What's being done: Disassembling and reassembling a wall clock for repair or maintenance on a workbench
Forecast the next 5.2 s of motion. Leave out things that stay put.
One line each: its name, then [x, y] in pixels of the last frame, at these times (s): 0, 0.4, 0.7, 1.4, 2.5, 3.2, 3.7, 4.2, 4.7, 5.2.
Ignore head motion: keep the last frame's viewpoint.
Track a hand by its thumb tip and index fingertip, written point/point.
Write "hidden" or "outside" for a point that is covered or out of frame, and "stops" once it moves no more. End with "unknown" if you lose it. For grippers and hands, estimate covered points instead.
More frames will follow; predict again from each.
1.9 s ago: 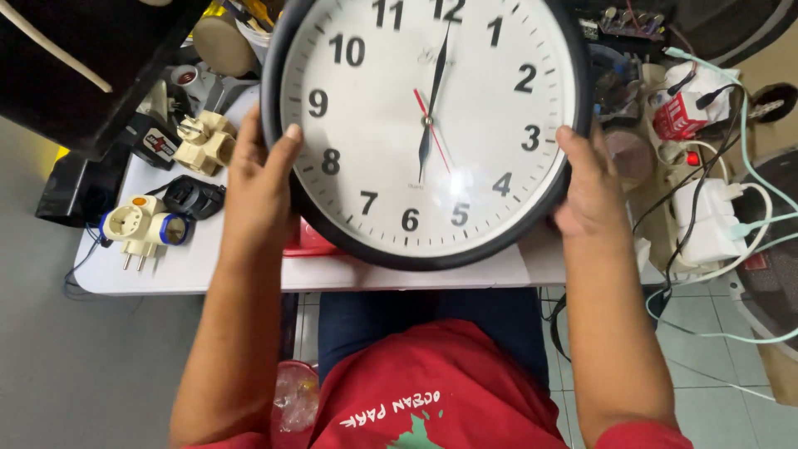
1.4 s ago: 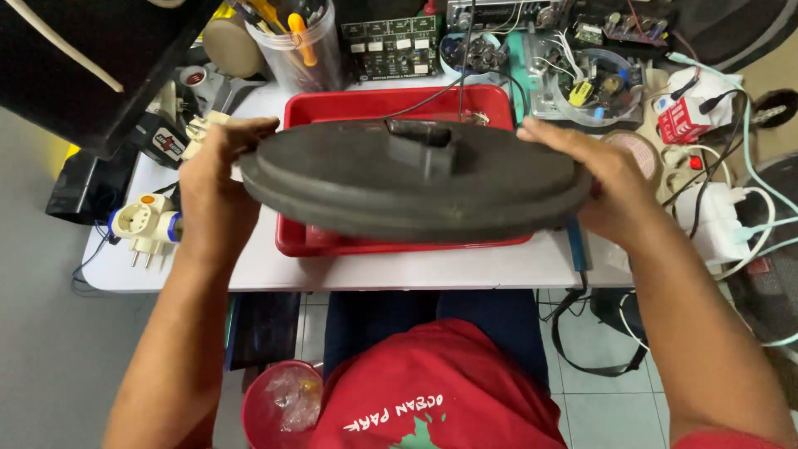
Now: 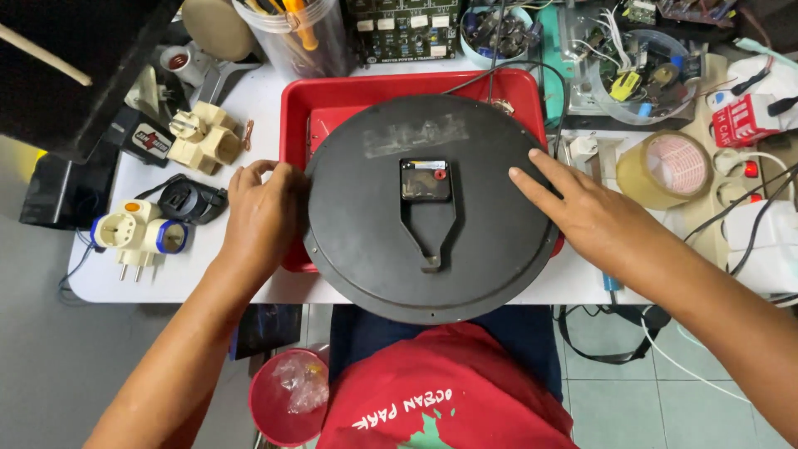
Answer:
round black wall clock: [428, 208] [418, 207] [417, 210] [425, 211] [413, 161] [409, 177] [422, 196] [424, 206] stops
red and black screwdriver with thin shaft: hidden hidden hidden hidden [447, 248] [472, 297] [488, 328] [322, 301] [370, 231] [435, 271]
left hand: [280, 196]/[298, 184] [284, 194]/[292, 175] [279, 184]/[298, 176] [248, 241]/[250, 227] [309, 288]/[305, 259] [488, 283]/[479, 256] [470, 333]/[448, 317] [331, 321]/[314, 334] [372, 246]/[394, 250] [454, 287]/[465, 272]
right hand: [603, 212]/[518, 172] [616, 195]/[566, 135] [698, 232]/[689, 180] [576, 221]/[605, 228] [520, 213]/[499, 152] [489, 254]/[470, 200] [497, 276]/[484, 229] [492, 290]/[479, 257] [491, 333]/[491, 253] [465, 318]/[473, 280]

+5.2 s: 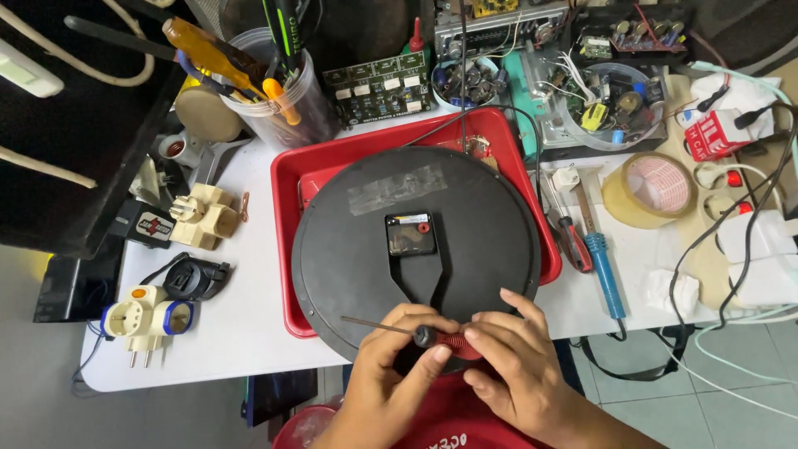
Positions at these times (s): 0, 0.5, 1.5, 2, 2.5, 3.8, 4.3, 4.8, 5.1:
red and black screwdriver with thin shaft: [426, 335] [543, 243] [510, 242] [428, 231] [251, 288] [251, 284] [238, 288] [243, 284] [223, 288]
left hand: [448, 347]/[459, 328] [293, 301]/[285, 280] [295, 300]/[296, 276] [272, 314]/[280, 296] [289, 315]/[299, 304] [305, 318]/[311, 308] [299, 320]/[310, 310] [294, 318]/[304, 310] [291, 312]/[296, 295]
right hand: [466, 373]/[469, 333] [562, 273]/[563, 249] [546, 269]/[535, 244] [452, 214]/[451, 195] [261, 260]/[270, 247] [255, 260]/[256, 242] [248, 283]/[243, 258] [251, 287]/[235, 264] [236, 279]/[237, 267]

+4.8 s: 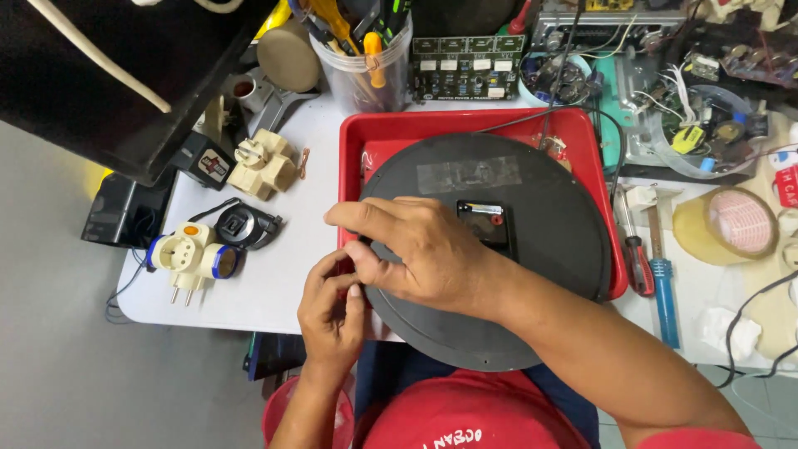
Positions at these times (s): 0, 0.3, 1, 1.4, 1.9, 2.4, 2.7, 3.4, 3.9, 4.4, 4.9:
red and black screwdriver with thin shaft: [364, 243] [349, 241] [362, 251] [362, 253] [365, 270] [353, 261] [358, 254] [357, 260] [358, 256] [358, 252] [358, 248]
left hand: [353, 285]/[361, 279] [348, 278]/[355, 262] [404, 344]/[351, 269] [408, 348]/[354, 264] [409, 346]/[353, 265] [368, 284]/[365, 279] stops
right hand: [344, 247]/[329, 220] [334, 235]/[336, 224] [339, 232]/[340, 238] [337, 229]/[331, 237] [349, 247]/[320, 254] [327, 250]/[335, 230] [319, 247]/[346, 230] [348, 234]/[351, 232] [348, 251]/[350, 240] [338, 246]/[341, 224] [354, 260]/[322, 229]

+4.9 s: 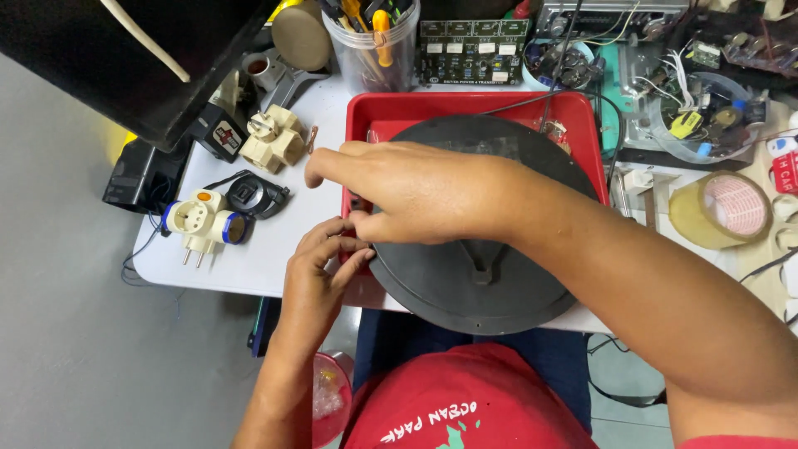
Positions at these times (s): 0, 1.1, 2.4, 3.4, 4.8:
red and black screwdriver with thin shaft: [359, 207] [368, 222] hidden hidden [600, 171]
left hand: [369, 254]/[368, 249] [371, 255]/[367, 248] [371, 254]/[366, 254] [370, 254]/[368, 251] [322, 232]/[318, 229]
right hand: [354, 217]/[326, 188] [334, 210]/[357, 168] [329, 202]/[344, 158] [340, 201]/[345, 161] [621, 126]/[614, 70]

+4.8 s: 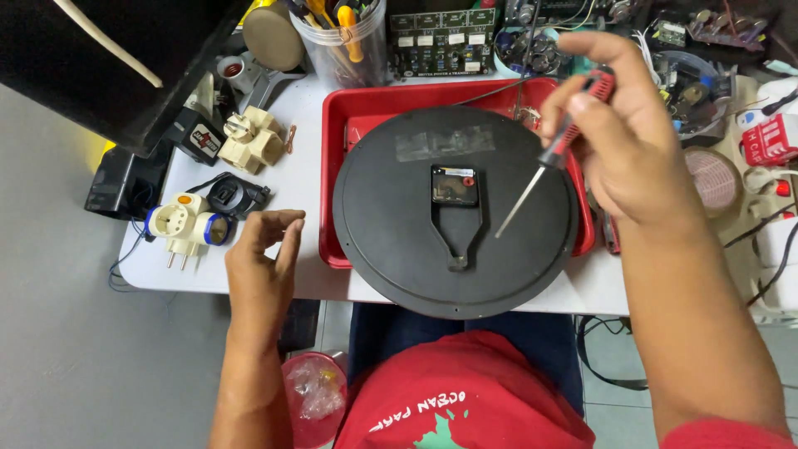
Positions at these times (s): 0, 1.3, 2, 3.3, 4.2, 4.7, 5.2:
red and black screwdriver with thin shaft: [557, 146] [692, 265] [733, 226] [600, 85] [567, 105] [568, 104] [574, 97]
left hand: [299, 224]/[295, 222] [334, 116]/[328, 119] [344, 104]/[343, 103] [443, 177]/[434, 155] [459, 330]/[434, 255] [416, 266]/[437, 246] [417, 267]/[439, 247]
right hand: [572, 99]/[563, 45] [711, 214]/[695, 222] [756, 214]/[721, 194] [600, 76]/[612, 62] [556, 70]/[592, 85] [573, 63]/[597, 82] [583, 83]/[579, 70]

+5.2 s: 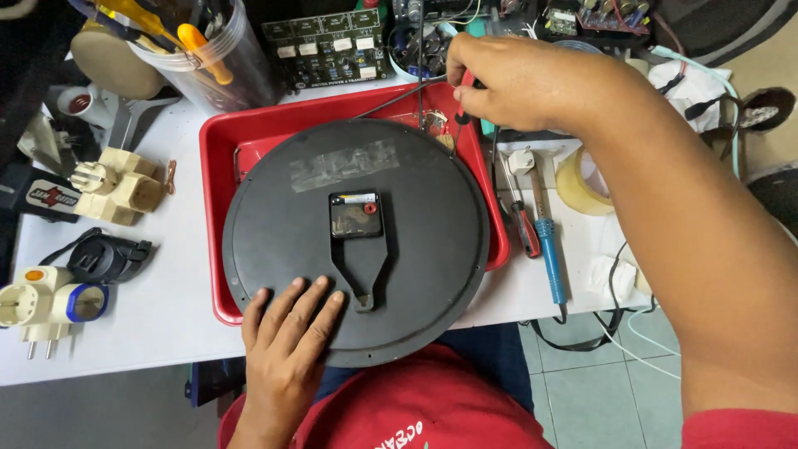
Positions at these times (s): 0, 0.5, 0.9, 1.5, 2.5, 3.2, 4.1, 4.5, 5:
right hand: [468, 96]/[465, 80] [474, 93]/[457, 68] [468, 105]/[445, 63] [458, 108]/[454, 89] [465, 80]/[460, 70] [465, 120]/[456, 125] [468, 157]/[457, 153] [466, 154]/[462, 158] [463, 152]/[449, 143]

